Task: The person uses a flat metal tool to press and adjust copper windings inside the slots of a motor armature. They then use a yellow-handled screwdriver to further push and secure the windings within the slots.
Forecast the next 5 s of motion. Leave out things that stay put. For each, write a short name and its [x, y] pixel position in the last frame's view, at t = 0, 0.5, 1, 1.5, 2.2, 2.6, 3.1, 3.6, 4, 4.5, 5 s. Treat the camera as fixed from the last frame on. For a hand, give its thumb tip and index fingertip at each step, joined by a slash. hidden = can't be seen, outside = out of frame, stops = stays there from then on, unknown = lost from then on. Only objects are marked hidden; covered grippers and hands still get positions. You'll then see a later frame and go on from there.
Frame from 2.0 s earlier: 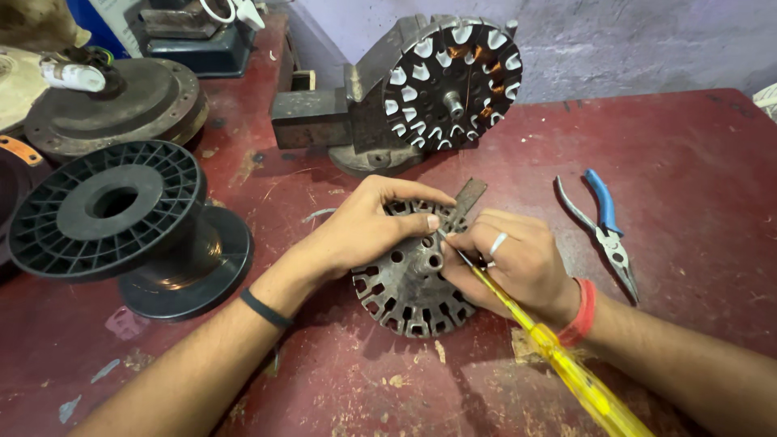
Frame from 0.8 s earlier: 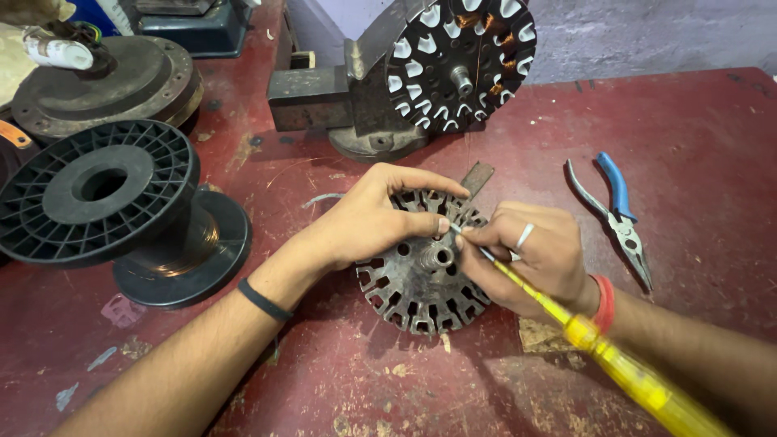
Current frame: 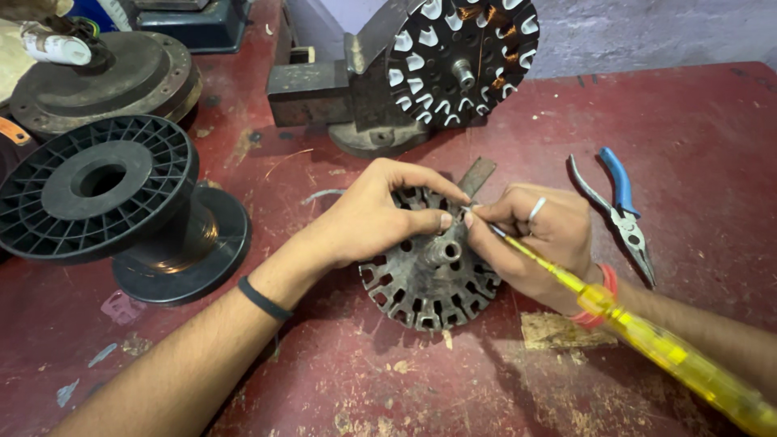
yellow-handled screwdriver: [597, 302] [592, 313] [572, 327] [563, 317] [566, 325] [565, 330] [612, 271] [684, 197] [636, 128] [645, 97] [550, 194]
left hand: [449, 223]/[464, 203] [449, 224]/[463, 203] [447, 223]/[461, 197] [452, 218]/[459, 185] stops
right hand: [465, 220]/[481, 228] [465, 222]/[484, 230] [461, 235]/[473, 231] [460, 226]/[475, 225] [464, 235]/[475, 231] [457, 225]/[469, 222] [471, 196]/[477, 198] [603, 187]/[592, 176] [593, 165]/[598, 174] [632, 151]/[630, 145] [571, 212]/[591, 191]

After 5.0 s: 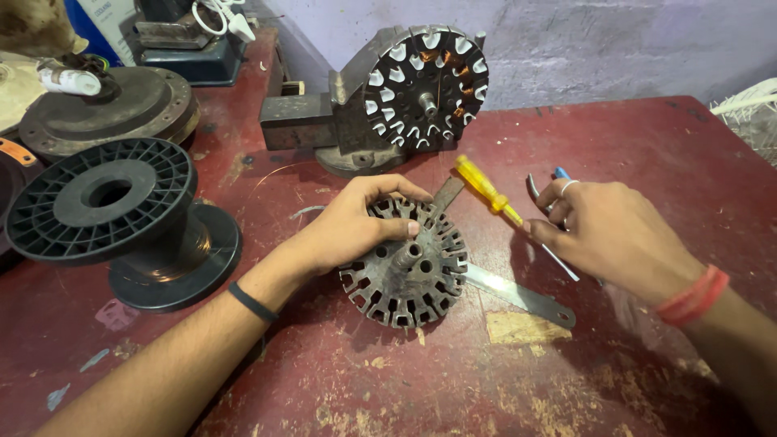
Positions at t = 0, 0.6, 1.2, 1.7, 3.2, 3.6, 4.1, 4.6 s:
yellow-handled screwdriver: [503, 206] [460, 196] stops
flat steel saw blade: [520, 296] [490, 283] [473, 225] [434, 223] [447, 281] [466, 284] [458, 289] [456, 284]
right hand: [530, 225]/[548, 207] [491, 296]/[483, 274] [458, 234]/[450, 213] [453, 245]/[437, 217] [475, 283]/[438, 245] [485, 262]/[463, 252] [463, 244]/[458, 234] [446, 240]/[450, 231]

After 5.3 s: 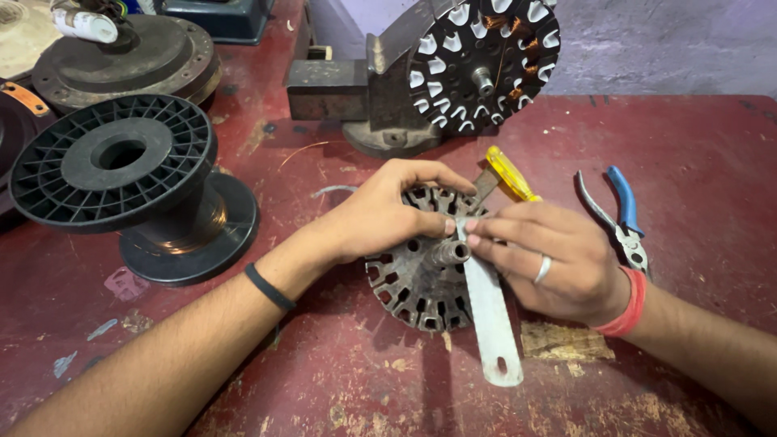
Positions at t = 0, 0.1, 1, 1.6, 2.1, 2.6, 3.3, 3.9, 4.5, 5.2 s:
flat steel saw blade: [488, 303] [499, 301] [534, 139] [533, 149] [537, 145] [534, 147] [540, 144] [544, 145] stops
left hand: [449, 229]/[470, 194] [451, 229]/[472, 193] [458, 233]/[474, 199] [463, 235]/[482, 206] stops
right hand: [484, 242]/[473, 231] [485, 245]/[478, 230] [498, 193]/[484, 189] [488, 204]/[480, 203] [489, 202]/[480, 202] [486, 203]/[482, 204] [491, 199]/[483, 205] [488, 204]/[481, 207] stops

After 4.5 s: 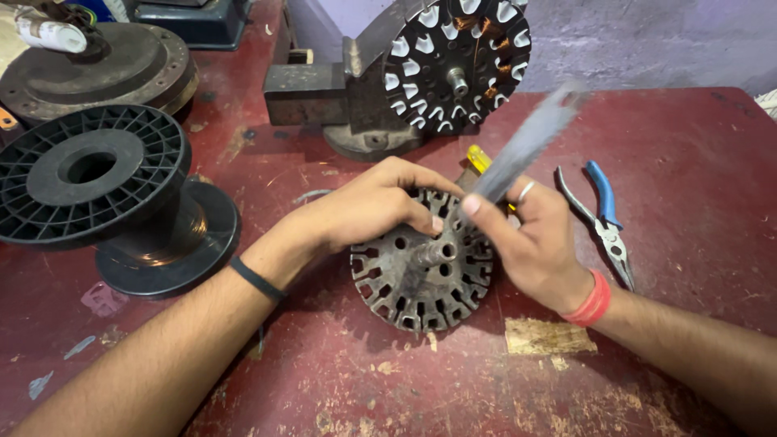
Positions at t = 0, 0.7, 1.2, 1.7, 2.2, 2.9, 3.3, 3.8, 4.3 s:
flat steel saw blade: [524, 148] [524, 148] [521, 154] [523, 158] [532, 149] [568, 213] [542, 192] [536, 193] [533, 187]
left hand: [432, 227]/[464, 202] [436, 227]/[465, 202] [436, 227]/[466, 204] [435, 228]/[469, 203] [437, 227]/[467, 206] [446, 198]/[454, 203] [440, 198]/[459, 188] [440, 198]/[455, 204] [443, 214]/[458, 205]
right hand: [468, 204]/[464, 206] [467, 204]/[464, 207] [471, 203]/[467, 206] [475, 206]/[470, 205] [486, 198]/[477, 202] [488, 208]/[489, 205] [482, 206]/[487, 203] [475, 207]/[477, 204] [476, 201]/[485, 203]

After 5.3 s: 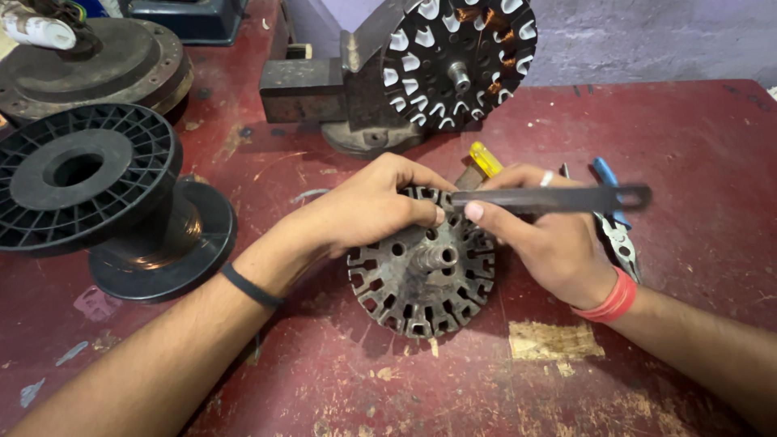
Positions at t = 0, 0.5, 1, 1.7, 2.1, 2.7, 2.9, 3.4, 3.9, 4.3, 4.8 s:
flat steel saw blade: [551, 199] [496, 293] [497, 288] [562, 181] [525, 153] [504, 143] [506, 146] [516, 145] [513, 149] [516, 149] [528, 144]
left hand: [438, 218]/[458, 205] [438, 219]/[462, 207] [433, 239]/[461, 195] [436, 243]/[468, 187] [441, 241]/[455, 195] [440, 242]/[450, 204] stops
right hand: [480, 210]/[483, 204] [462, 269]/[460, 231] [460, 270]/[455, 228] [485, 198]/[476, 184] [478, 190]/[470, 200] [467, 187]/[459, 189] [469, 185]/[458, 188] [470, 188]/[461, 194] [468, 191]/[458, 196] [470, 189]/[459, 194] [475, 183]/[464, 186]

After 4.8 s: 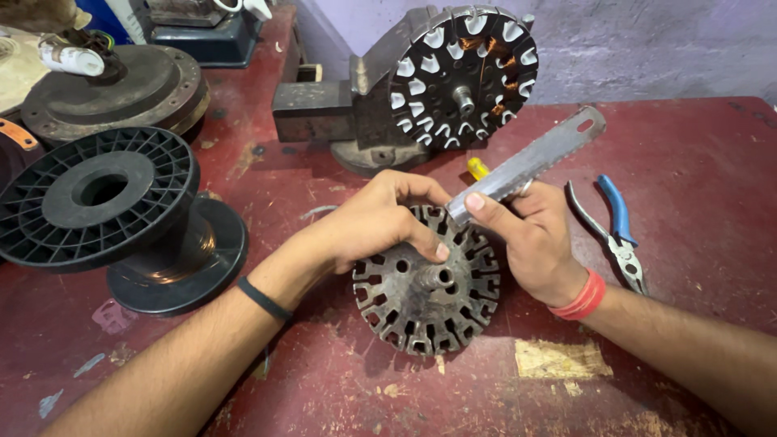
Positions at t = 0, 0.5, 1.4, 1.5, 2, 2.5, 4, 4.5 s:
flat steel saw blade: [526, 164] [527, 162] [517, 178] [520, 166] [525, 181] [524, 184] [523, 179] [524, 178]
left hand: [439, 258]/[455, 223] [438, 255]/[453, 218] [442, 260]/[460, 220] [444, 262]/[459, 221] [442, 264]/[460, 220] [440, 250]/[459, 218] [434, 206]/[459, 215] [434, 208]/[461, 216]
right hand: [474, 201]/[464, 204] [482, 200]/[472, 202] [470, 213]/[459, 217] [473, 212]/[462, 216] [473, 223]/[465, 230] stops

